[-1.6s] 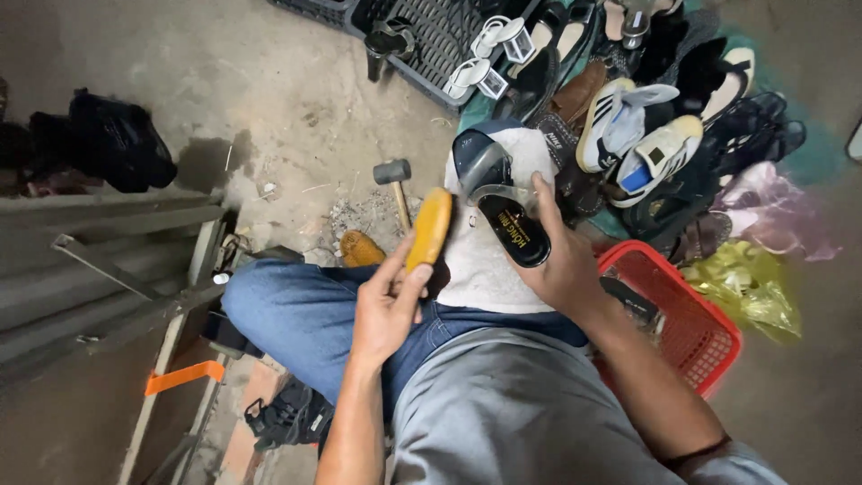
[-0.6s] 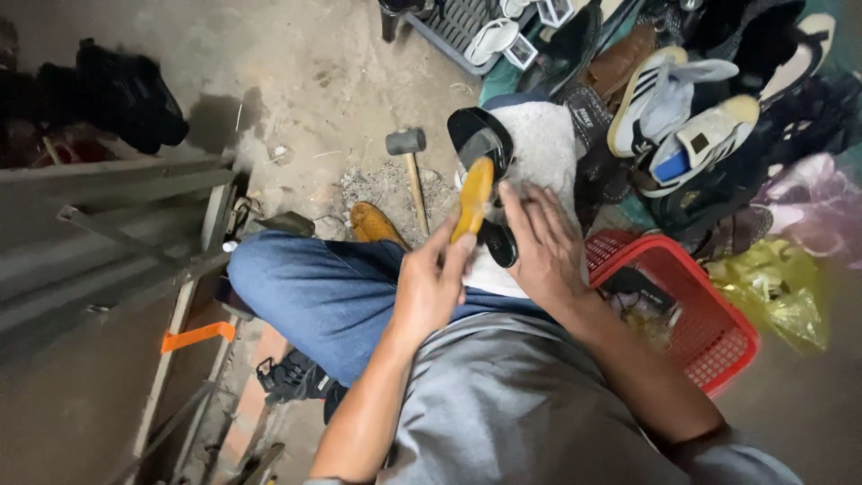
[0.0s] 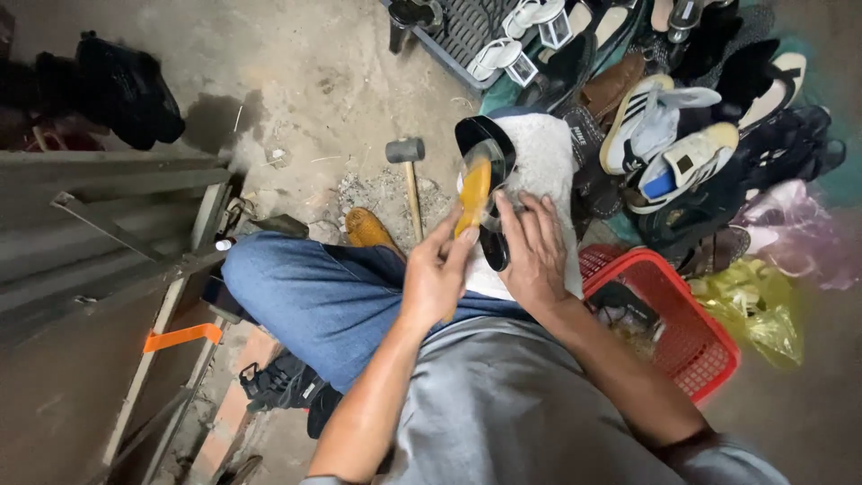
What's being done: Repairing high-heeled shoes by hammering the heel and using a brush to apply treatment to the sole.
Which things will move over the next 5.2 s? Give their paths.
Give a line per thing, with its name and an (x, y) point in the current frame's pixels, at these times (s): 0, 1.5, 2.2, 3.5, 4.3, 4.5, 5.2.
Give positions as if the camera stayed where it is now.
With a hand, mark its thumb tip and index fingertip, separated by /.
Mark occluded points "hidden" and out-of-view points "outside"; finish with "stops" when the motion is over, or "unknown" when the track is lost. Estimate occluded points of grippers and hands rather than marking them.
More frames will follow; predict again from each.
yellow wooden shoe brush: (473, 197) (495, 205) (481, 231) (504, 205) (504, 189) (488, 172) (528, 226)
black high-heeled sandal with pink sole: (493, 186) (514, 211) (539, 208) (514, 218) (546, 219) (546, 219) (531, 200)
left hand: (470, 241)/(464, 216) (485, 243)/(481, 195) (459, 271)/(461, 229) (490, 245)/(493, 209) (479, 230)/(486, 197) (482, 228)/(483, 208) (493, 261)/(506, 230)
right hand: (499, 228)/(500, 188) (526, 251)/(537, 208) (549, 257)/(567, 215) (529, 261)/(532, 227) (562, 271)/(570, 226) (561, 271)/(568, 230) (549, 258)/(564, 219)

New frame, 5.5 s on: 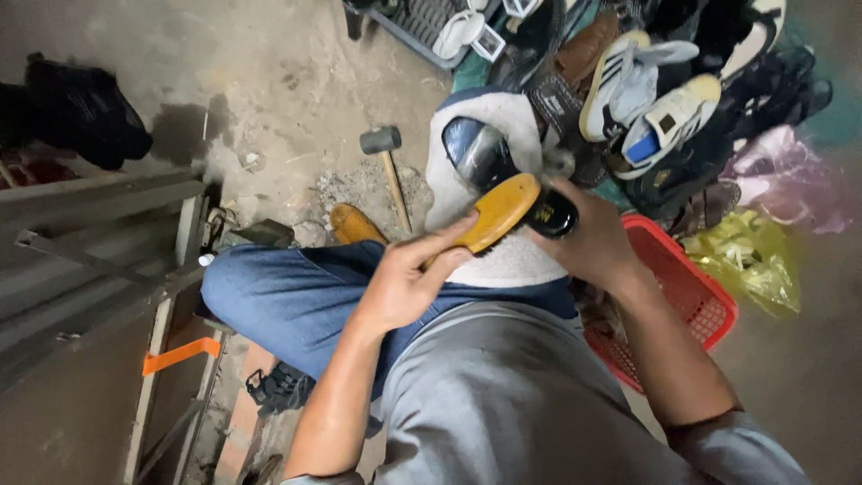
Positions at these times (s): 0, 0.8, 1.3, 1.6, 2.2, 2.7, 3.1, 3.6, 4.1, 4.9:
yellow wooden shoe brush: (498, 213) (525, 241) (511, 225) (509, 196) (533, 242) (473, 178) (485, 181) (446, 147) (523, 206) (454, 184)
black high-heeled sandal with pink sole: (509, 172) (507, 177) (509, 178) (495, 174) (526, 173) (540, 182) (546, 181) (540, 178) (538, 160) (562, 154)
left hand: (472, 251)/(477, 212) (492, 270)/(502, 243) (481, 259)/(489, 231) (489, 248)/(490, 208) (499, 267)/(511, 251) (467, 232)/(474, 210) (463, 221)/(463, 188) (443, 200)/(439, 164) (497, 249)/(504, 226) (452, 231)/(446, 197)
right hand: (528, 227)/(539, 196) (528, 231)/(542, 190) (518, 231)/(532, 188) (580, 204)/(539, 196) (605, 178)/(537, 185) (625, 185)/(553, 195) (636, 179)/(561, 192) (637, 179)/(557, 190) (624, 168)/(555, 180) (647, 169)/(568, 171)

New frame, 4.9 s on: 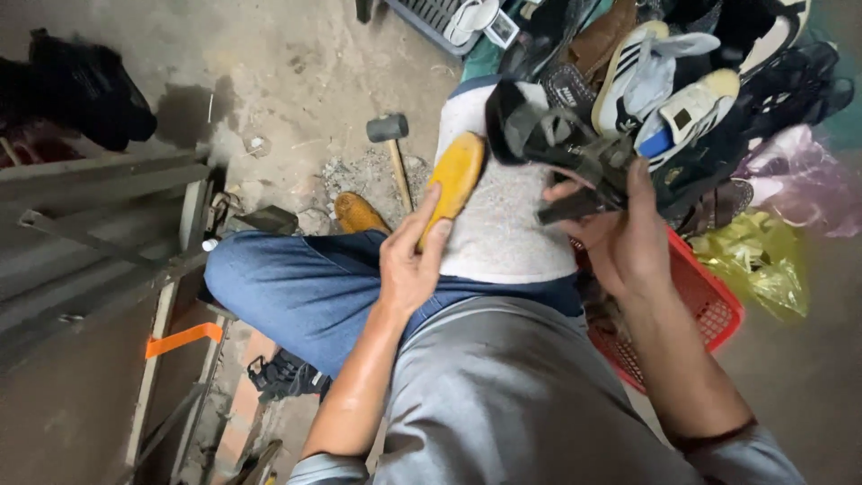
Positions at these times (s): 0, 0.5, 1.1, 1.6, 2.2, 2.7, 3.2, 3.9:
yellow wooden shoe brush: (453, 182) (460, 142) (446, 128) (464, 167) (480, 198) (470, 200) (459, 238) (496, 199)
black high-heeled sandal with pink sole: (563, 151) (572, 173) (564, 174) (528, 218) (536, 222) (510, 226) (523, 199) (532, 220)
left hand: (452, 229)/(445, 194) (452, 190)/(447, 153) (429, 181)/(425, 136) (440, 220)/(439, 187) (457, 242)/(466, 205) (457, 252)/(460, 212) (443, 280)/(443, 242) (485, 251)/(484, 222)
right hand: (651, 166)/(570, 167) (689, 182)/(587, 186) (610, 233)/(602, 189) (528, 270)/(536, 233) (526, 254)/(608, 173) (559, 239)/(558, 192) (591, 188)/(557, 170) (650, 199)/(535, 164)

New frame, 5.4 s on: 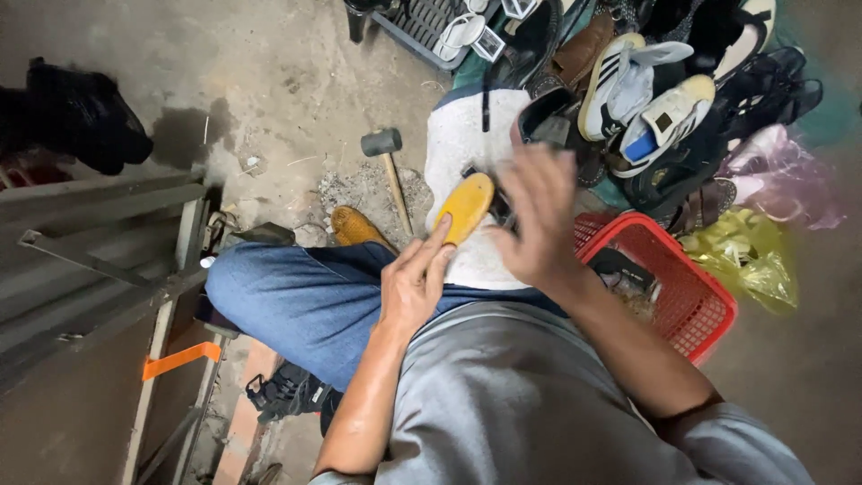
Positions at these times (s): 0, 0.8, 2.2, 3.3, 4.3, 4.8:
yellow wooden shoe brush: (462, 210) (493, 216) (247, 292) (318, 311) stops
black high-heeled sandal with pink sole: (528, 141) (532, 149) (521, 150) (487, 41) (386, 21) (397, 22)
black high-heeled sandal with pink sole: (366, 9) (366, 9) (366, 9) (366, 9) (366, 9) outside
left hand: (449, 250)/(450, 218) (474, 255)/(481, 230) (268, 313)/(281, 312) (320, 224)/(278, 218) (307, 197)/(272, 185) (311, 203)/(279, 190)
right hand: (478, 213)/(502, 154) (550, 155)/(568, 110) (518, 194)/(546, 154) (490, 68)/(497, 38) (377, 1)/outside outside

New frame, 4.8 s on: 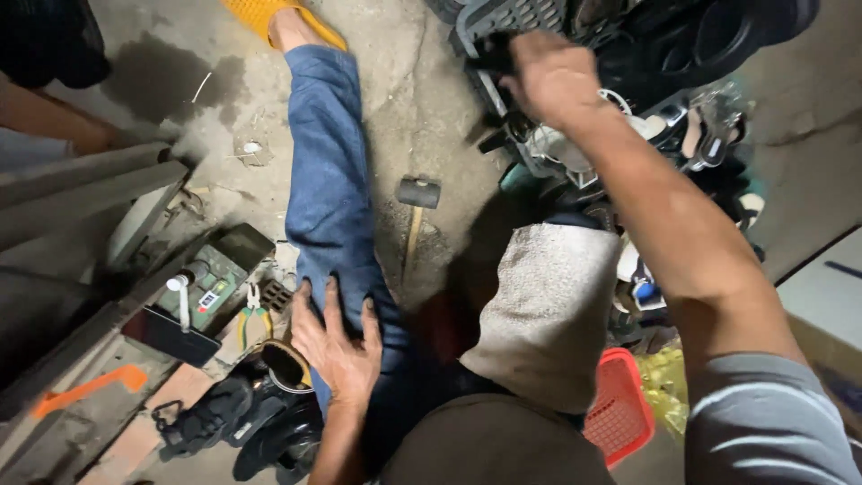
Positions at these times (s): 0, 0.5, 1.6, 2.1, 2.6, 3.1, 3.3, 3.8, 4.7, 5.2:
black high-heeled sandal with pink sole: (501, 57) (644, 267) (589, 322) (577, 330) (643, 349) (655, 375) (663, 372) (677, 372) (643, 344) (634, 337)
rubber mallet with wooden handle: (416, 207) (416, 207) (407, 209) (404, 206) (488, 346) (590, 458) outside (628, 459) (611, 451) (602, 441)
left hand: (370, 305)/(333, 280) (373, 333)/(337, 313) (417, 228)/(395, 213) (411, 214)/(395, 214) (491, 374)/(484, 340) (567, 466)/(574, 450) outside (595, 470)/(599, 440) (584, 454)/(591, 420) (576, 449)/(576, 412)
right hand: (515, 77)/(529, 44) (738, 302)/(719, 268) (636, 342)/(625, 335) (619, 352)/(607, 333) (649, 387)/(693, 389) (628, 429)/(663, 380) (633, 421)/(684, 384) (658, 438)/(695, 380) (625, 420)/(661, 364) (613, 410)/(650, 360)

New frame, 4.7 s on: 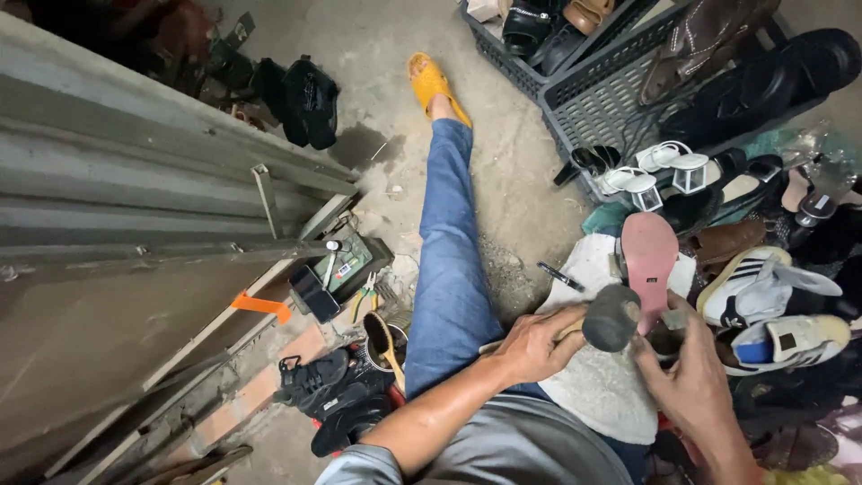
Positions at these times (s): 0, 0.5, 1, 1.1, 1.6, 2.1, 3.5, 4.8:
black high-heeled sandal with pink sole: (651, 276) (642, 269) (639, 272) (638, 267) (643, 269) (642, 274) (643, 303) (645, 293)
rubber mallet with wooden handle: (601, 322) (596, 318) (597, 318) (599, 324) (599, 317) (597, 320) (564, 297) (561, 263)
left hand: (584, 338)/(591, 309) (578, 335)/(581, 306) (584, 334)/(584, 311) (581, 338)/(587, 312) (585, 334)/(596, 313) (582, 335)/(592, 313) (561, 309)/(564, 321) (554, 283)/(559, 299)
right hand: (638, 351)/(672, 303) (626, 339)/(662, 300) (627, 336)/(665, 298) (629, 335)/(667, 296) (635, 333)/(663, 297) (631, 335)/(666, 296) (656, 358)/(681, 313) (690, 285)/(716, 281)

